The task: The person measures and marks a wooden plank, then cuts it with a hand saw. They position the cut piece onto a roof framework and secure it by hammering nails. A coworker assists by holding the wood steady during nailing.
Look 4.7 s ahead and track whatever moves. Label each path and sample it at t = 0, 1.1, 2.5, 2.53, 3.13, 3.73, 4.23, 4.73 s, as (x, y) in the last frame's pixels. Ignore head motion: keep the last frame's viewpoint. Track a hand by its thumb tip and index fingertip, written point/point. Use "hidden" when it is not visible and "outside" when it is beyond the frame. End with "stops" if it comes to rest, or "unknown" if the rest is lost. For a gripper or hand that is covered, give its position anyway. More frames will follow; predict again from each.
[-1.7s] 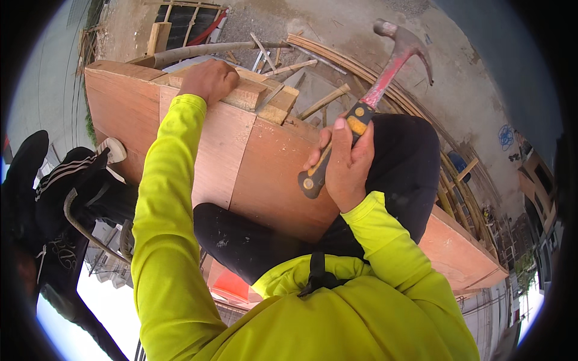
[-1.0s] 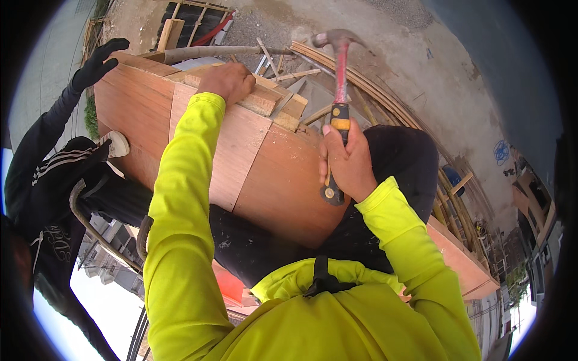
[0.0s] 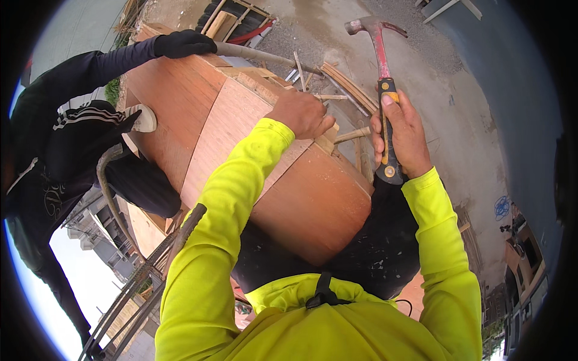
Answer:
claw hammer with red neck and black-yellow grip: (386, 83) (305, 74) (379, 126) (364, 145) (356, 158) (357, 158) (385, 130) (374, 141)
left hand: (326, 119)/(310, 119) (335, 138)/(328, 131) (258, 103)/(264, 88) stops
right hand: (374, 95)/(368, 104) (312, 80)/(317, 89) (363, 155)/(363, 165) (361, 162)/(362, 171) (357, 177)/(359, 188) (359, 164)/(362, 177) (380, 150)/(377, 160) (375, 157)/(372, 169)

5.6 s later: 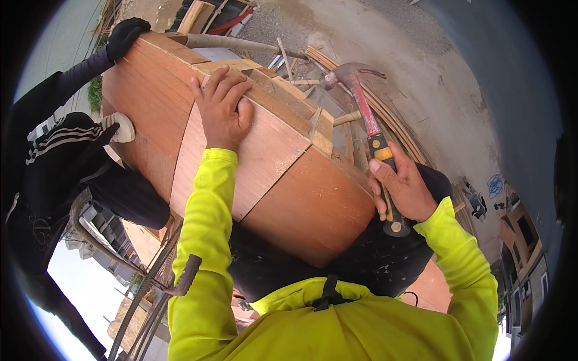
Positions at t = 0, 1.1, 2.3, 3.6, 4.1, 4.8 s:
claw hammer with red neck and black-yellow grip: (375, 135) (289, 84) (310, 111) (364, 91) (356, 123) (349, 130)
left hand: (245, 100)/(249, 90) (270, 123)/(274, 111) (254, 125)/(241, 108) (256, 122)/(258, 98) (252, 123)/(256, 101) (253, 121)/(253, 95)
right hand: (371, 157)/(368, 158) (302, 88)/(294, 80) (323, 106)/(310, 97) (373, 119)/(359, 97) (368, 139)/(350, 118) (370, 151)/(342, 129)

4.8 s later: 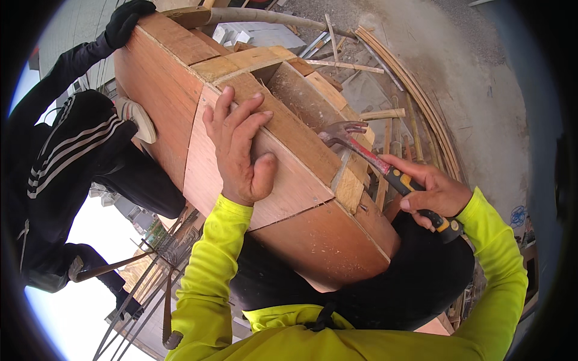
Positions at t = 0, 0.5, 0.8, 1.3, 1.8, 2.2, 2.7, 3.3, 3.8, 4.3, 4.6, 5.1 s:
claw hammer with red neck and black-yellow grip: (387, 170) (349, 133) (365, 121) (405, 146) (410, 203) (404, 205) (396, 216) (331, 92) (370, 128) (410, 308) (344, 310) (306, 272)
left hand: (267, 148)/(269, 114) (275, 150)/(277, 128) (280, 155)/(282, 131) (274, 144)/(276, 121) (276, 145)/(278, 123) (277, 143)/(280, 121) (280, 144)/(280, 124) (271, 141)/(264, 132) (280, 141)/(280, 127) (327, 179)/(315, 145) (245, 310)/(239, 310) (273, 298)/(271, 295)
right hand: (405, 207)/(381, 163) (363, 165)/(344, 123) (383, 162)/(369, 113) (415, 181)/(410, 129) (418, 230)/(434, 164) (402, 250)/(408, 193) (395, 258)/(395, 196) (339, 150)/(326, 76) (380, 194)/(385, 112) (391, 320)/(413, 297) (352, 323)/(350, 304) (322, 297)/(315, 267)

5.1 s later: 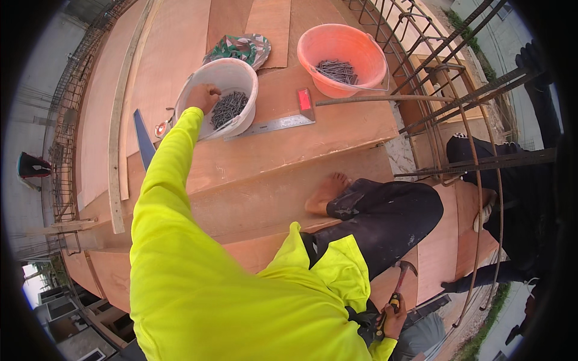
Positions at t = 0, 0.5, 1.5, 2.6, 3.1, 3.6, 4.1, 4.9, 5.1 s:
claw hammer with red neck and black-yellow grip: (396, 292) (389, 299) (370, 349) (414, 316) (416, 311) (407, 325) (406, 327) (411, 320) (413, 325)
left hand: (214, 96)/(218, 92) (232, 98)/(232, 95) (421, 293)/(416, 296) (425, 280)/(426, 281) (422, 281)/(423, 282) (422, 288)/(420, 286) (427, 286)/(425, 290) (417, 286)/(418, 287) (417, 286)/(418, 287)
right hand: (387, 306)/(395, 294) (380, 311)/(392, 300) (358, 346)/(370, 348) (405, 321)/(414, 320) (403, 319)/(415, 316) (398, 327)/(412, 328) (400, 327)/(410, 327) (405, 321)/(416, 320) (407, 323)/(419, 323)

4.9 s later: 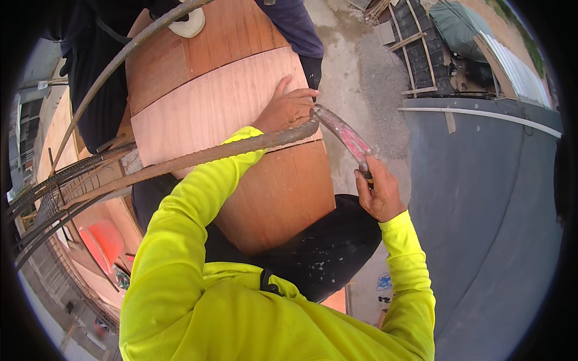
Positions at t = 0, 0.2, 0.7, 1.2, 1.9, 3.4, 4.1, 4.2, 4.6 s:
claw hammer with red neck and black-yellow grip: (359, 162) (368, 167) (367, 160) (367, 165) (372, 161) (372, 176) (380, 189) (361, 168) (357, 152)
left hand: (311, 121)/(315, 117) (311, 120)/(316, 117) (313, 109)/(314, 110) (320, 114)/(317, 110) (322, 110)/(320, 108) (322, 113)/(322, 113) (336, 116)/(327, 118) (337, 114)/(328, 117) (339, 114)/(331, 114)
right hand: (358, 175)/(363, 154) (359, 178)/(367, 158) (363, 176)/(370, 158) (362, 175)/(368, 161) (363, 171)/(368, 161) (359, 175)/(362, 163) (355, 181)/(360, 169) (359, 177)/(361, 164) (357, 173)/(362, 160)

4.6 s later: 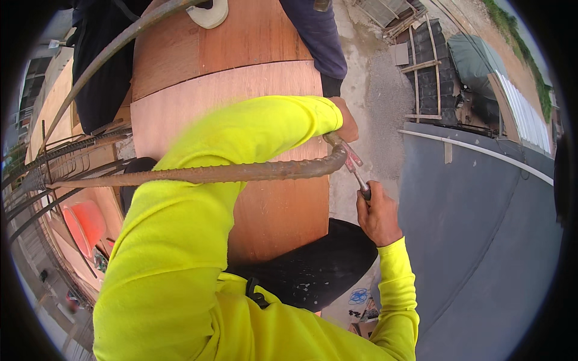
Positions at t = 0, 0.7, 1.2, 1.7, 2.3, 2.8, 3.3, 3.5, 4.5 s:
claw hammer with red neck and black-yellow grip: (359, 181) (373, 179) (338, 174) (340, 165) (374, 179) (382, 138) (346, 109) (350, 114) (383, 196)
left hand: (347, 137)/(338, 135) (307, 132)/(320, 106) (285, 118)/(291, 77) (300, 88)/(296, 42) (282, 88)/(285, 46) (218, 228)/(220, 202) (136, 272)/(129, 263) (131, 281)/(124, 274) (134, 279)/(133, 274)
right hand: (355, 202)/(362, 190) (368, 191)/(367, 168) (339, 181)/(332, 155) (340, 180)/(331, 156) (368, 196)/(375, 170) (373, 154)/(391, 132) (330, 120)/(345, 95) (337, 126)/(358, 105) (391, 177)/(385, 183)

